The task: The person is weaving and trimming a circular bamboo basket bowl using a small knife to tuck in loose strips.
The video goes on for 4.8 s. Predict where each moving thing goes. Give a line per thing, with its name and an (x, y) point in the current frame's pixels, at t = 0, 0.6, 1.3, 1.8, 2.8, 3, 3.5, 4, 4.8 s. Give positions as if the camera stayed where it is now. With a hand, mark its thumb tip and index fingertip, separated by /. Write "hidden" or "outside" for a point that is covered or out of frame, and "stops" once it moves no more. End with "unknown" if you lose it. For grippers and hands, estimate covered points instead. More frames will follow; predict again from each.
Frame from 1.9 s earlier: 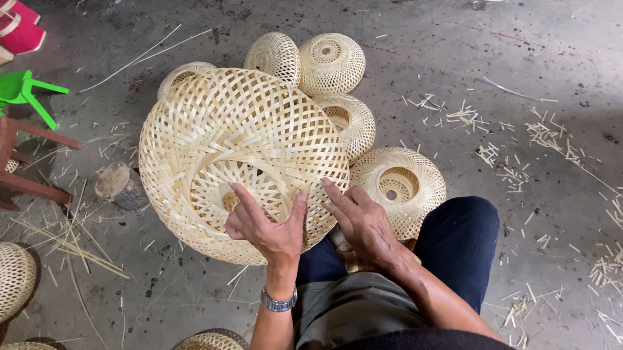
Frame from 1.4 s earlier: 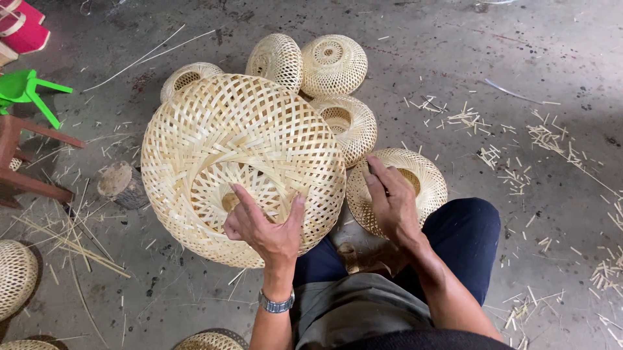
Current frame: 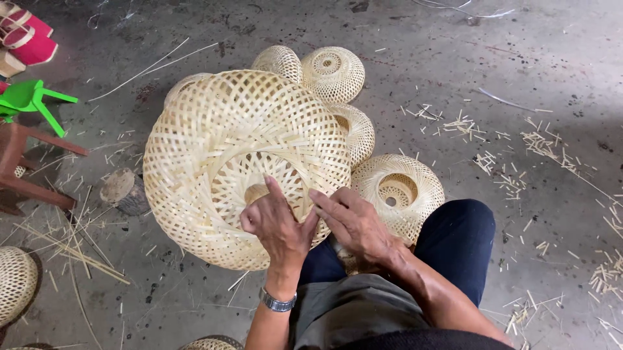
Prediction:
large woven bamboo basket: (247, 169) (265, 155) (262, 153) (263, 152) (267, 159) (265, 159) (254, 152) (257, 153) (256, 138)
knife with wooden handle: (368, 229) (409, 205) (412, 201) (416, 189) (404, 196) (404, 197) (404, 198) (406, 193) (378, 199)
left hand: (318, 202)/(261, 179) (307, 199)/(250, 148) (306, 199)/(253, 143) (304, 189)/(260, 135) (300, 190)/(259, 137) (300, 189)/(257, 136) (297, 185)/(251, 133) (303, 190)/(260, 135) (292, 181)/(238, 133)
right hand: (325, 212)/(318, 188) (352, 210)/(343, 172) (349, 205)/(332, 176) (344, 216)/(323, 180) (335, 213)/(315, 196) (340, 211)/(316, 194) (336, 211)/(319, 175) (334, 215)/(310, 191) (358, 190)/(358, 161)

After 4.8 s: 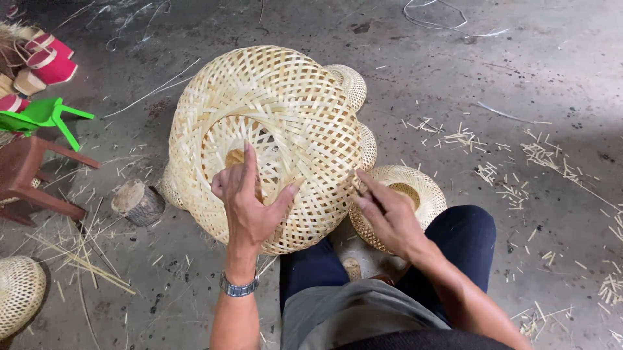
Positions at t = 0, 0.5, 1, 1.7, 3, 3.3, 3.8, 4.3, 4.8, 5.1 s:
large woven bamboo basket: (266, 150) (260, 155) (269, 163) (266, 166) (273, 172) (263, 156) (267, 144) (276, 134) (276, 137) (259, 120)
knife with wooden handle: (382, 210) (357, 231) (382, 207) (356, 219) (361, 218) (386, 210) (375, 211) (380, 214) (375, 220) (374, 199)
left hand: (299, 190)/(249, 145) (301, 187)/(239, 161) (298, 194)/(241, 174) (308, 198)/(242, 179) (290, 194)/(237, 181) (284, 191)/(228, 172) (282, 189)/(226, 166) (285, 189)/(225, 163) (265, 169)/(231, 150) (261, 190)/(205, 155)
right hand: (362, 201)/(362, 173) (333, 226)/(344, 184) (348, 195)/(366, 166) (326, 208)/(332, 193) (329, 212)/(336, 197) (355, 192)/(363, 179) (343, 197)/(350, 166) (346, 200)/(364, 162) (345, 199)/(362, 171) (338, 197)/(367, 137)

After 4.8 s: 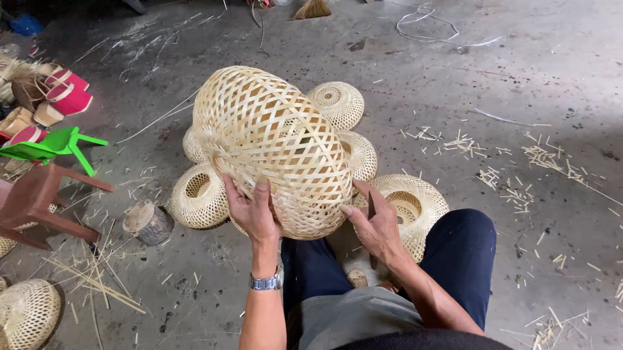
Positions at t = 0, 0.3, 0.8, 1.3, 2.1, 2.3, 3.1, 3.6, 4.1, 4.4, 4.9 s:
large woven bamboo basket: (273, 153) (255, 137) (262, 145) (267, 164) (291, 196) (281, 192) (268, 189) (256, 194) (254, 192) (247, 190) (260, 191)
knife with wooden handle: (373, 228) (369, 207) (374, 235) (377, 248) (393, 237) (399, 232) (385, 246) (385, 231) (384, 241) (356, 270) (369, 221)
left hand: (262, 184)/(231, 167) (259, 204)/(206, 173) (279, 183)/(219, 166) (291, 208)/(231, 180) (280, 221)/(248, 204) (280, 219)/(242, 202) (297, 222)/(234, 204) (285, 214)/(221, 202) (290, 211)/(227, 200) (290, 207)/(223, 201) (293, 211)/(230, 196)
right hand: (342, 209)/(358, 181) (333, 207)/(359, 148) (347, 206)/(356, 180) (367, 212)/(355, 214) (348, 224)/(354, 183) (353, 223)/(356, 186) (347, 226)/(339, 200) (340, 225)/(340, 187) (336, 225)/(325, 197) (313, 269)/(296, 244) (331, 216)/(335, 196)

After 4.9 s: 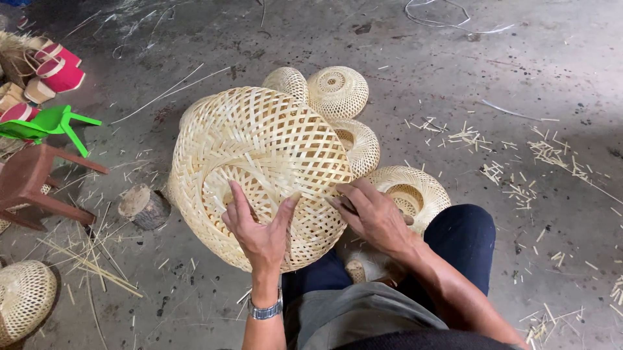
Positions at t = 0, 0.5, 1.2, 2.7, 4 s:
large woven bamboo basket: (262, 179) (263, 178) (293, 200) (311, 217) (315, 221)
knife with wooden handle: (375, 212) (380, 220) (388, 211) (395, 223) (392, 221)
left hand: (296, 200)/(230, 182) (299, 210)/(235, 181) (301, 247)/(257, 190) (294, 249)/(274, 206) (304, 253)/(283, 206)
right hand: (335, 206)/(340, 186) (347, 219)/(344, 196) (368, 223)/(352, 199) (368, 243)/(360, 210) (366, 245)/(365, 216)

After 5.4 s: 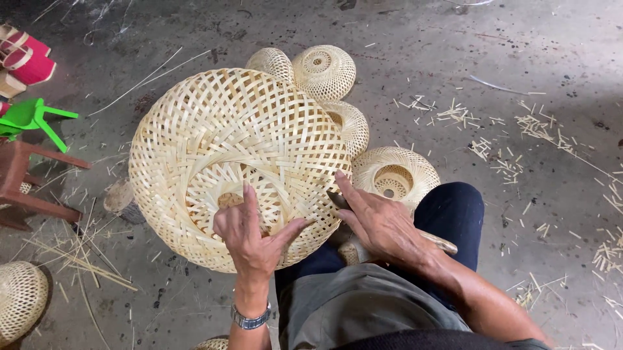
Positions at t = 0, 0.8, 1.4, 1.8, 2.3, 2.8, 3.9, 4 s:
large woven bamboo basket: (240, 169) (253, 180) (251, 176) (254, 170) (248, 168) (257, 170) (254, 175) (254, 175)
knife with wooden handle: (392, 223) (394, 223) (381, 211) (373, 204) (397, 202) (402, 203) (371, 195) (378, 197)
left hand: (308, 223)/(248, 189) (313, 221)/(252, 184) (305, 222)/(245, 189) (310, 220)/(250, 184) (318, 223)/(269, 182) (321, 228)/(275, 183) (314, 225)/(257, 182) (315, 225)/(253, 181)
right hand: (341, 217)/(342, 171) (343, 218)/(324, 185) (388, 168)/(392, 137) (360, 203)/(364, 168) (334, 206)/(322, 165) (333, 203)/(315, 172) (357, 194)/(358, 167) (358, 190)/(365, 167)

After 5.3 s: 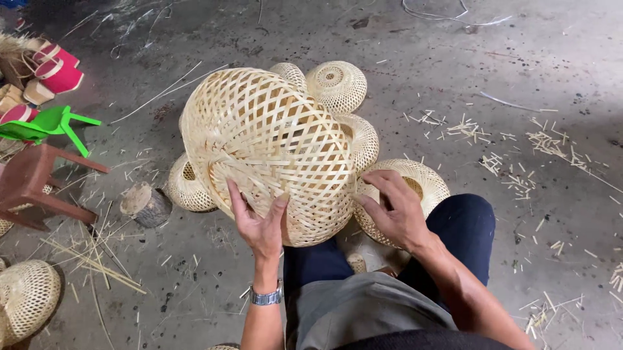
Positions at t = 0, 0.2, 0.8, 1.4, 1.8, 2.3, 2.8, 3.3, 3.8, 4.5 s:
large woven bamboo basket: (269, 157) (276, 166) (298, 197) (290, 181) (289, 183) (275, 174) (267, 170) (278, 152) (288, 160) (270, 156)
knife with wooden handle: (386, 204) (381, 206) (367, 214) (377, 215) (375, 216) (366, 220) (362, 219) (386, 228) (381, 236) (376, 211)
left hand: (284, 198)/(231, 179) (284, 202)/(235, 178) (293, 217)/(260, 193) (302, 220)/(253, 191) (306, 225)/(252, 194) (320, 226)/(255, 196) (319, 227)/(250, 198) (312, 226)/(247, 187) (307, 198)/(247, 175) (318, 205)/(251, 169)
right hand: (359, 200)/(365, 176) (351, 210)/(346, 184) (345, 234)/(343, 209) (346, 219)/(354, 202) (347, 220)/(357, 207) (336, 222)/(342, 197) (331, 219)/(338, 200) (358, 218)/(367, 172) (351, 219)/(363, 185) (352, 202)/(360, 183)

